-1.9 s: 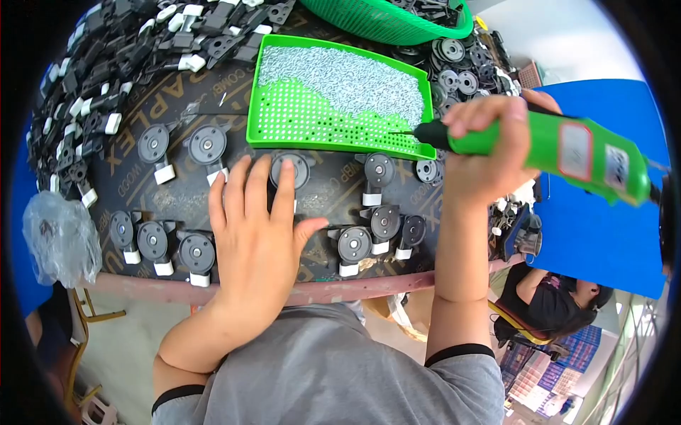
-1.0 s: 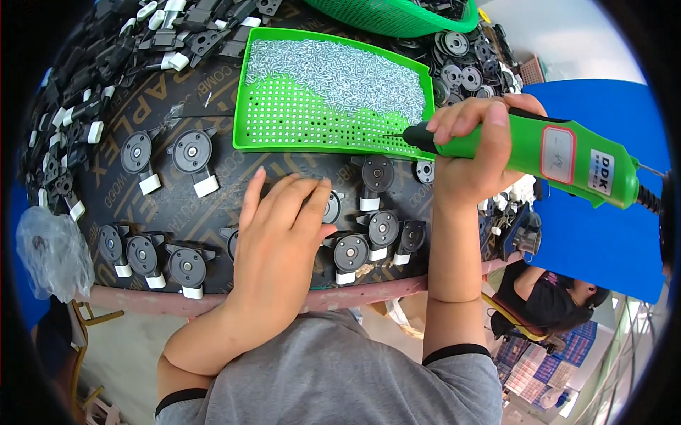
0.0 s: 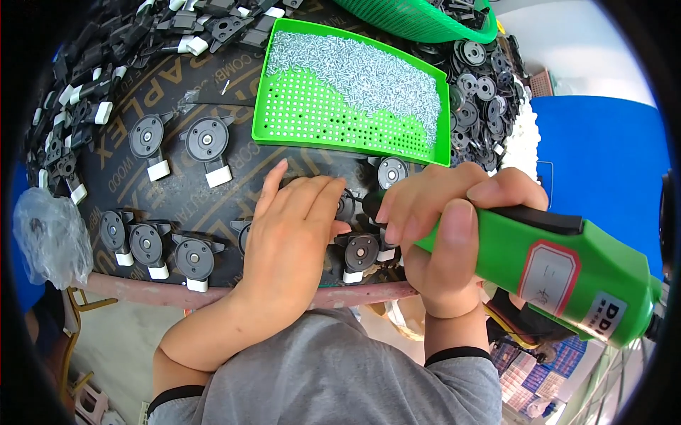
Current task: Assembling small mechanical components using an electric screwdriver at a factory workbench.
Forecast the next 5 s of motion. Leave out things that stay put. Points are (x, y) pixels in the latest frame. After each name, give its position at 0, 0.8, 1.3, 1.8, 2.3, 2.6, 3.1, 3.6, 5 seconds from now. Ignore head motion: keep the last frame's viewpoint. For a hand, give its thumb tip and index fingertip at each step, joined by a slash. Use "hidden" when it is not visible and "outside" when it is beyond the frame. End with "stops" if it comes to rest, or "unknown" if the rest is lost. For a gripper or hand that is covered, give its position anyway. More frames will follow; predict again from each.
green electric screwdriver: (521, 255) (524, 150) (510, 290) (511, 249) (536, 165) (533, 160) (566, 226) (514, 274) (536, 154)
left hand: (330, 223)/(337, 182) (337, 231)/(329, 183) (336, 226)/(328, 183) (338, 225)/(330, 183) (342, 230)/(325, 178) (340, 229)/(328, 176) (341, 226)/(332, 177) (340, 223)/(334, 179) (327, 248)/(311, 178)
right hand: (450, 215)/(478, 182) (473, 108)/(500, 87) (471, 279)/(516, 215) (409, 225)/(456, 165) (501, 118)/(521, 109) (496, 113)/(514, 104) (563, 208)/(579, 174) (465, 251)/(497, 197) (505, 113)/(520, 97)

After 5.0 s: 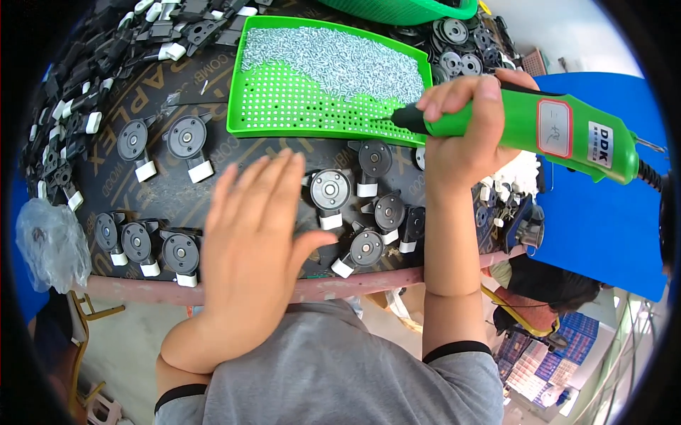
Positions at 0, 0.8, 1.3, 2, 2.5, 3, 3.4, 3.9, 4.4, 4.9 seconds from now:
green electric screwdriver: (527, 122) (528, 303) (450, 316) (445, 311) (478, 330) (456, 327) (431, 308) (543, 151) (526, 136) (416, 330)
left hand: (315, 237)/(293, 165) (306, 246)/(298, 198) (304, 245)/(305, 197) (310, 247)/(304, 201) (305, 237)/(300, 227) (314, 241)/(303, 207) (315, 246)/(303, 199) (326, 253)/(310, 190) (314, 247)/(300, 201) (315, 244)/(302, 200)
right hand: (487, 81)/(503, 64) (537, 314)/(567, 254) (390, 324)/(439, 233) (413, 348)/(474, 275) (474, 393)/(539, 331) (446, 380)/(504, 310) (369, 325)/(408, 258) (523, 116)/(534, 90) (486, 96)/(506, 77) (383, 354)/(440, 284)

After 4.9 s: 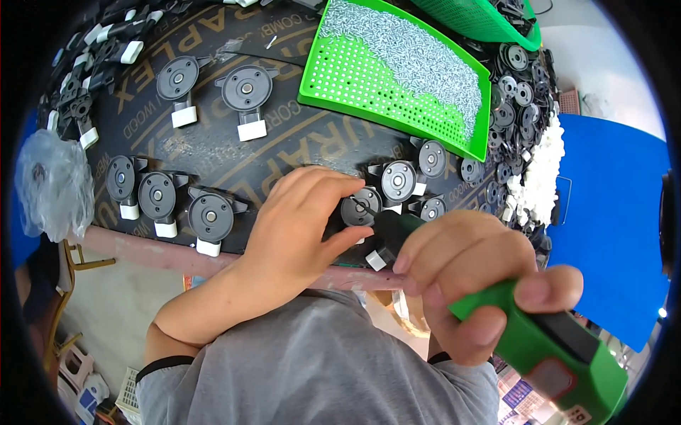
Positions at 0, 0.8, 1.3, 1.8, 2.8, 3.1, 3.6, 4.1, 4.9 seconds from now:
green electric screwdriver: (521, 329) (586, 183) (573, 162) (536, 358) (615, 259) (598, 173) (574, 144) (560, 341) (550, 323)
black round component with white tab: (361, 206) (367, 207) (369, 207) (369, 207) (381, 203) stops
black round component with white tab: (211, 216) (211, 216) (211, 216) (211, 216) (227, 214) (232, 213) (337, 214) stops
left hand: (358, 232)/(359, 184) (365, 235)/(364, 186) (365, 233)/(365, 184) (364, 231)/(372, 181) (293, 244)/(299, 176) (229, 235)/(234, 185) (339, 243)/(341, 190) (345, 235)/(346, 189) (343, 241)/(345, 193)
right hand: (481, 352)/(549, 291) (575, 146)/(588, 130) (547, 114)/(563, 101) (519, 372)/(573, 333) (636, 308)/(655, 198) (585, 129)/(596, 114) (550, 101)/(562, 95) (554, 374)/(611, 300) (508, 352)/(567, 274)

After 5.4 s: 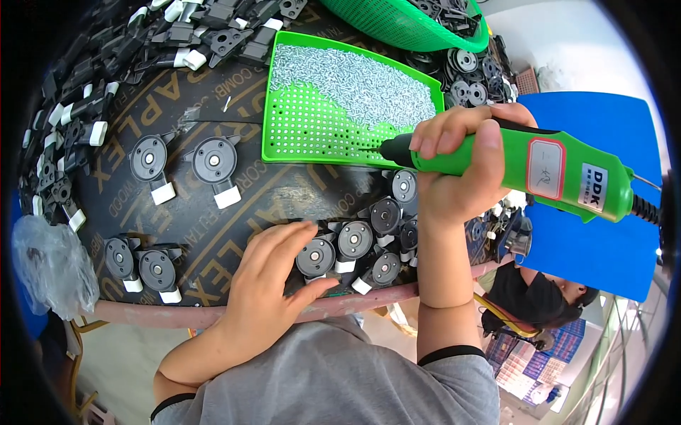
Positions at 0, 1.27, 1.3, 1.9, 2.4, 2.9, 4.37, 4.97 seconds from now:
green electric screwdriver: (516, 159) (466, 352) (484, 342) (519, 154) (506, 349) (519, 163) (460, 392) (451, 369)
left hand: (329, 284)/(312, 228) (323, 276)/(311, 232) (324, 276)/(312, 232) (327, 275)/(313, 231) (328, 274)/(320, 226) (325, 273)/(315, 228) stops
right hand: (489, 126)/(498, 101) (452, 372)/(489, 316) (485, 369)/(522, 312) (489, 118)/(502, 96) (532, 358)/(566, 314) (492, 126)/(504, 101) (455, 419)/(497, 378) (407, 371)/(443, 324)

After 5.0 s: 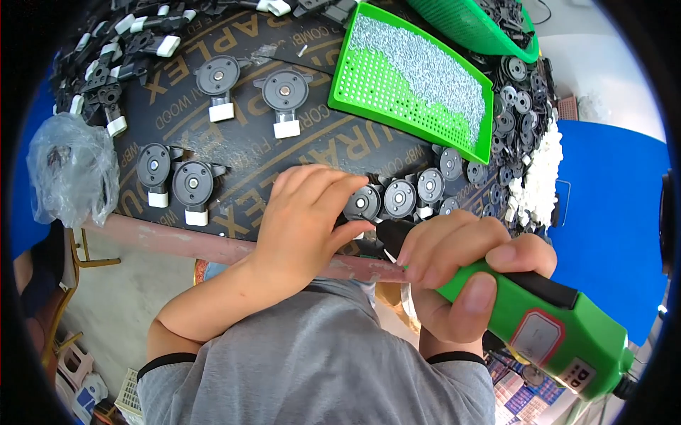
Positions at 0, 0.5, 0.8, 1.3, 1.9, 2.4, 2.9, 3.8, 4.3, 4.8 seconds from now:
green electric screwdriver: (511, 303) (588, 172) (555, 134) (557, 136) (547, 244) (536, 230) (531, 284) (537, 300) (536, 296) (532, 302)
black round component with white tab: (285, 90) (284, 89) (312, 150) (345, 173) (352, 173) stops
left hand: (360, 227)/(363, 180) (307, 145)/(288, 72) (306, 191)/(317, 136) (336, 200)/(352, 158) (348, 198)/(360, 150) (346, 200)/(360, 151) (344, 203)/(348, 179) (346, 217)/(354, 195) (348, 216)/(353, 197) (344, 219)/(348, 204)
right hand: (468, 301)/(504, 255) (586, 143)/(590, 123) (533, 95)/(543, 86) (542, 103)/(550, 90) (514, 245)/(538, 168) (511, 248)/(532, 174) (534, 351)/(586, 278) (537, 369)/(586, 297) (528, 372)/(585, 298) (540, 368)/(585, 301)

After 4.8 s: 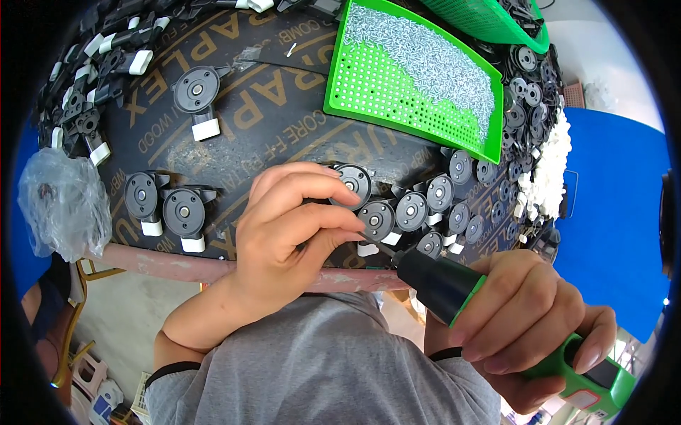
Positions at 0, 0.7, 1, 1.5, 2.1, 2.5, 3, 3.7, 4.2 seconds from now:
green electric screwdriver: (537, 345) (534, 295) (554, 271) (581, 168) (582, 176) (535, 308) (541, 307) (534, 330) (536, 329)
left hand: (347, 235)/(349, 221) (348, 211)/(350, 161) (345, 212)/(348, 163) (355, 217)/(346, 163) (354, 216)/(343, 160) (351, 213)/(345, 162) (353, 211)/(340, 167) (340, 214)/(345, 197) (343, 218)/(351, 199)
right hand: (536, 407)/(588, 353) (511, 342)/(566, 251) (471, 320)/(522, 235) (568, 126)/(575, 109) (577, 149)/(586, 122) (512, 353)/(574, 265) (528, 366)/(588, 278) (530, 408)/(594, 341) (543, 400)/(597, 338)

